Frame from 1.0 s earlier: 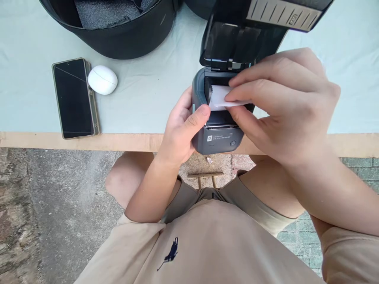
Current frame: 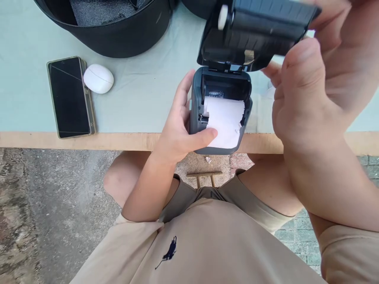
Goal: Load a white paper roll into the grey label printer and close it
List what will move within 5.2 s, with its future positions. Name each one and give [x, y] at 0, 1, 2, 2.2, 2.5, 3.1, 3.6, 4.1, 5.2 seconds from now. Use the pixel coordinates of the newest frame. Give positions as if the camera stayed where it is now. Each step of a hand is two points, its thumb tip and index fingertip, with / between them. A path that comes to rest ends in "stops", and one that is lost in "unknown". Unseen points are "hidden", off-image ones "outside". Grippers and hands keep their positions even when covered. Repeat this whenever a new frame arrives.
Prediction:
grey label printer: [220, 110] [220, 109] [221, 107] [220, 108] [220, 109] [213, 102] [205, 98] [204, 98] [211, 107]
thin white paper roll with wide black core: [224, 113] [219, 141] [221, 105] [221, 105] [223, 107] [288, 75] [248, 98] stops
thick white paper roll with narrow core: hidden [303, 70] [303, 70] [303, 70] [303, 70] [303, 70] [303, 70] [293, 72] [224, 94]
left hand: [216, 137]/[202, 70] [193, 96]/[213, 80] [200, 95]/[216, 78] [198, 94]/[216, 78] [209, 105]/[216, 76] [185, 86]/[210, 73] [169, 86]/[200, 78] [172, 88]/[199, 77] [199, 93]/[215, 85]

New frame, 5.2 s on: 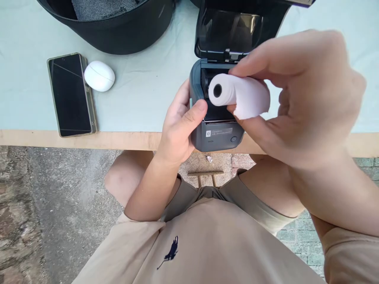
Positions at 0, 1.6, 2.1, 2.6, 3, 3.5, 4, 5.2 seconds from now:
grey label printer: [217, 106] [225, 108] [222, 102] [221, 104] [223, 106] stops
thick white paper roll with narrow core: hidden [229, 111] [228, 105] [225, 88] [228, 90] [232, 87] [230, 107] [228, 146]
left hand: [205, 92]/[222, 84] [222, 138]/[211, 73] [224, 123]/[208, 77] [218, 124]/[211, 81] [222, 132]/[214, 82] [225, 131]/[219, 81] [222, 136]/[215, 82] [210, 119]/[212, 80]

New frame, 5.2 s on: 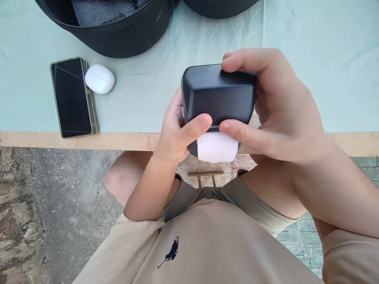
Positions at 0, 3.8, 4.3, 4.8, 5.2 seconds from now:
thin white paper roll with wide black core: hidden [282, 88] [307, 65] [301, 59] [224, 100]
thick white paper roll with narrow core: [217, 146] hidden hidden hidden [326, 53]
left hand: [204, 120]/[206, 82] [197, 93]/[212, 72] [198, 95]/[215, 78] [198, 93]/[212, 77] [201, 95]/[214, 76]
right hand: [224, 129]/[222, 76] [271, 101]/[274, 74] [331, 33]/[327, 29] [294, 83]/[308, 46] [243, 108]/[237, 101]

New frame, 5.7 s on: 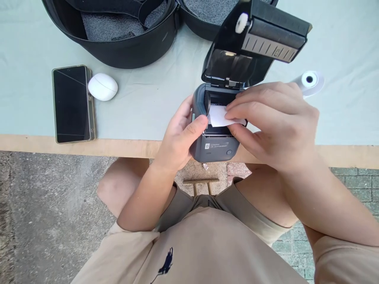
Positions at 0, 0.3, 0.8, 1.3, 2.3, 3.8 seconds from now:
thin white paper roll with wide black core: [224, 115] [216, 121] [218, 123] [222, 126] [217, 153] [222, 122]
left hand: [205, 114]/[214, 96] [211, 127]/[209, 99] [216, 133]/[209, 101] [215, 146]/[200, 84] [201, 132]/[201, 91] [204, 109]/[217, 91]
right hand: [233, 122]/[233, 120] [221, 144]/[224, 138] [235, 131]/[247, 103] [251, 83]/outside [223, 130]/[224, 82] [260, 93]/[278, 59]

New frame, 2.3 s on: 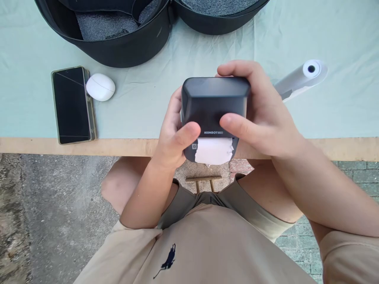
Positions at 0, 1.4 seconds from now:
thin white paper roll with wide black core: [214, 149] [218, 117]
left hand: [196, 127]/[196, 86] [199, 104]/[212, 85]
right hand: [219, 125]/[219, 75] [255, 84]/[273, 46]

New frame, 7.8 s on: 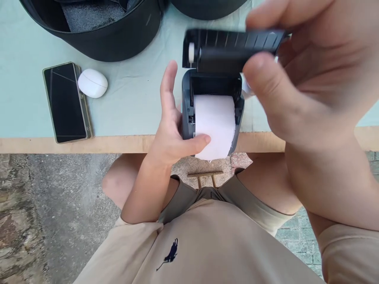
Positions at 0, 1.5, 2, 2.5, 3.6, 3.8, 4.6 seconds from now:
thick white paper roll with narrow core: [214, 114] [214, 141] [210, 134] [213, 108] [313, 57] [312, 52] [290, 75]
left hand: [213, 137]/[172, 60] [171, 91]/[203, 87] [168, 85]/[204, 80] [191, 99]/[207, 80] [194, 97]/[211, 79] [193, 97]/[210, 77] [182, 95]/[203, 76]
right hand: [257, 53]/[237, 38] [233, 116]/[217, 93] [226, 123]/[227, 76] [235, 95]/[228, 90] [328, 57]/[321, 34] [300, 72]/[317, 32] unknown

